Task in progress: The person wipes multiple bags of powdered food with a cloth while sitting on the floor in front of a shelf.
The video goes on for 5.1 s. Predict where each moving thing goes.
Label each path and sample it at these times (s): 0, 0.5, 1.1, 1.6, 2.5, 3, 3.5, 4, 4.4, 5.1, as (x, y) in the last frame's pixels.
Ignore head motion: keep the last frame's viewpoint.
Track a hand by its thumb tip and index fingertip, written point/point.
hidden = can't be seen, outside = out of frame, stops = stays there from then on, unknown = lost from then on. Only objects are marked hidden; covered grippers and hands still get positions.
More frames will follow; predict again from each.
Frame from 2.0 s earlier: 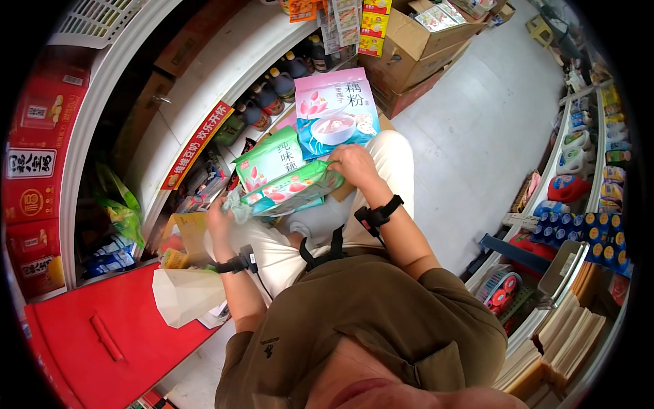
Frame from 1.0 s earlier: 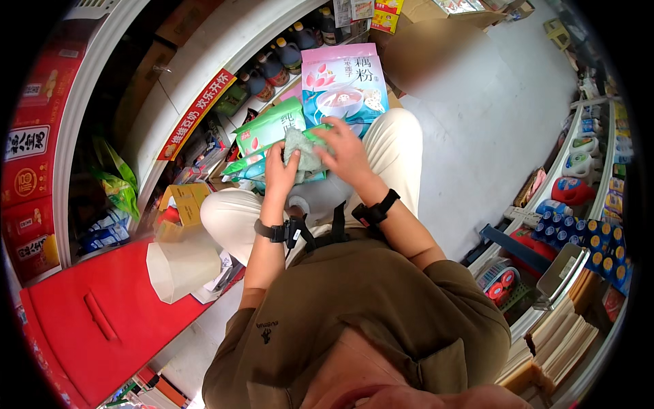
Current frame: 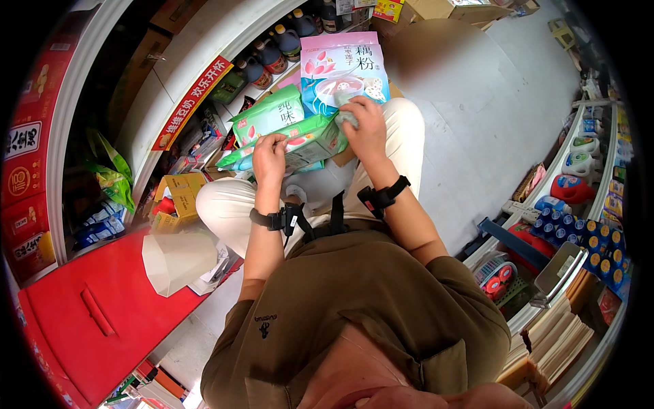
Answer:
gray-green cloth: (345, 110) (331, 118) (335, 126) (314, 137) (312, 95) (286, 131) (319, 125) (287, 110) (282, 137) (309, 130)
green lotus root powder bag: (289, 146) (284, 145) (283, 147) (265, 159) (286, 143) (284, 150) (289, 145) (288, 148) (284, 149) (271, 133)
left hand: (283, 143)/(281, 139) (285, 141)/(280, 138) (283, 148)/(278, 145) (294, 148)/(286, 141) (278, 142)/(268, 139) (270, 144)/(267, 134) (258, 137)/(255, 133) (261, 141)/(259, 135) (251, 137)/(248, 132) (241, 139)/(220, 130)
right hand: (343, 125)/(339, 112) (340, 128)/(335, 118) (335, 127)/(329, 102) (313, 132)/(312, 120) (333, 94)/(319, 72) (294, 142)/(285, 122) (331, 135)/(326, 121) (294, 126)/(286, 99) (288, 148)/(281, 131) (299, 141)/(304, 131)

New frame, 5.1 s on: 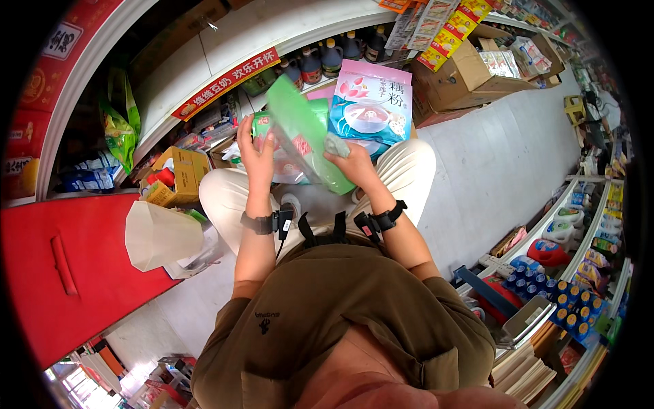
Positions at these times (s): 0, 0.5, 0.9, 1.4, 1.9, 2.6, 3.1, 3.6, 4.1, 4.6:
gray-green cloth: (336, 146) (346, 116) (315, 134) (298, 130) (360, 77) (295, 130) (333, 143) (407, 99) (339, 134) (317, 138)
green lotus root powder bag: (301, 138) (330, 107) (333, 108) (320, 115) (321, 115) (337, 123) (345, 130) (336, 132) (331, 135) (347, 132)
left hand: (270, 134)/(253, 118) (315, 165)/(304, 123) (286, 143)/(285, 132) (263, 140)/(275, 132) (279, 139)/(286, 130) (289, 141)/(289, 135) (295, 144)/(294, 142) (288, 145)/(289, 146) (287, 143)/(287, 144) (305, 149)/(302, 146)
right hand: (325, 154)/(330, 145) (330, 116)/(323, 111) (318, 124)/(317, 116) (284, 170)/(289, 132) (334, 101)/(347, 74) (291, 140)/(303, 129) (334, 129)/(348, 133) (407, 100)/(412, 98) (343, 130)/(352, 141) (320, 137)/(326, 141)

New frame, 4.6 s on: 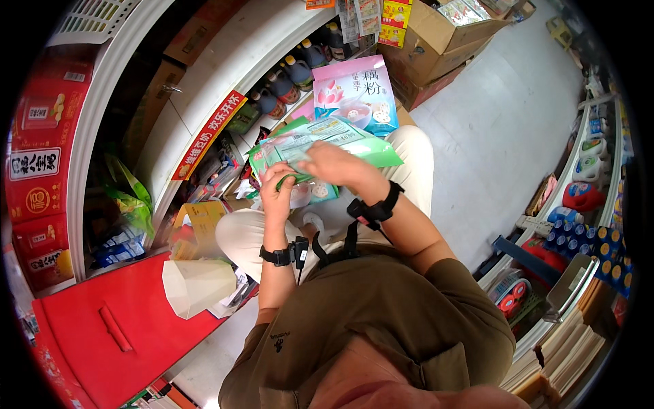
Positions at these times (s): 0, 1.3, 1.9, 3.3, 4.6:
gray-green cloth: (301, 162) (278, 180) (322, 101) (380, 86) (370, 147)
green lotus root powder bag: (329, 146) (302, 145) (299, 153) (304, 153) (296, 111)
left hand: (293, 177)/(291, 174) (248, 176)/(256, 168) (252, 179)/(259, 168) (253, 177)/(261, 172) (236, 198)/(246, 174)
right hand: (302, 161)/(313, 160) (289, 181)/(281, 162) (322, 108)/(322, 89) (374, 98)/(375, 77) (360, 122)/(352, 120)

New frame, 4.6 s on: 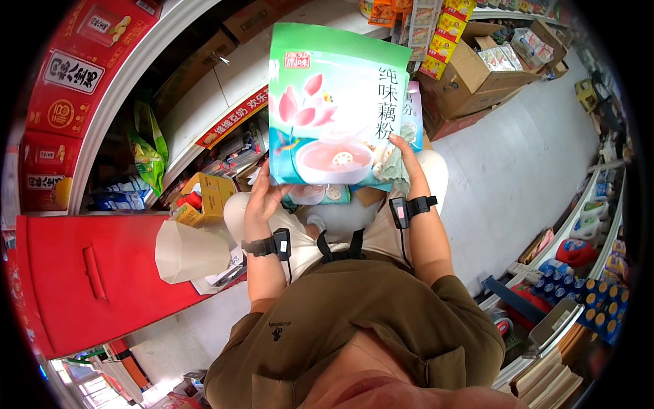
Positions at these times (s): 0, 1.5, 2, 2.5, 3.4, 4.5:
gray-green cloth: (393, 160) (353, 175) (366, 182) (377, 166) (392, 158) (423, 240)
green lotus root powder bag: (335, 110) (222, 102) stops
pink and blue lotus root powder bag: (413, 112) (413, 112) (365, 104) (381, 106) (372, 99) (288, 218)
left hand: (259, 174)/(273, 156) (217, 125)/(224, 119) (263, 158)/(267, 154) (264, 172)/(267, 166) (292, 166)/(299, 162) (294, 189)/(294, 169)
right hand: (391, 134)/(382, 133) (345, 154)/(343, 156) (373, 160)/(369, 164) (386, 152)/(376, 153) (401, 138)/(396, 138) (413, 225)/(409, 227)

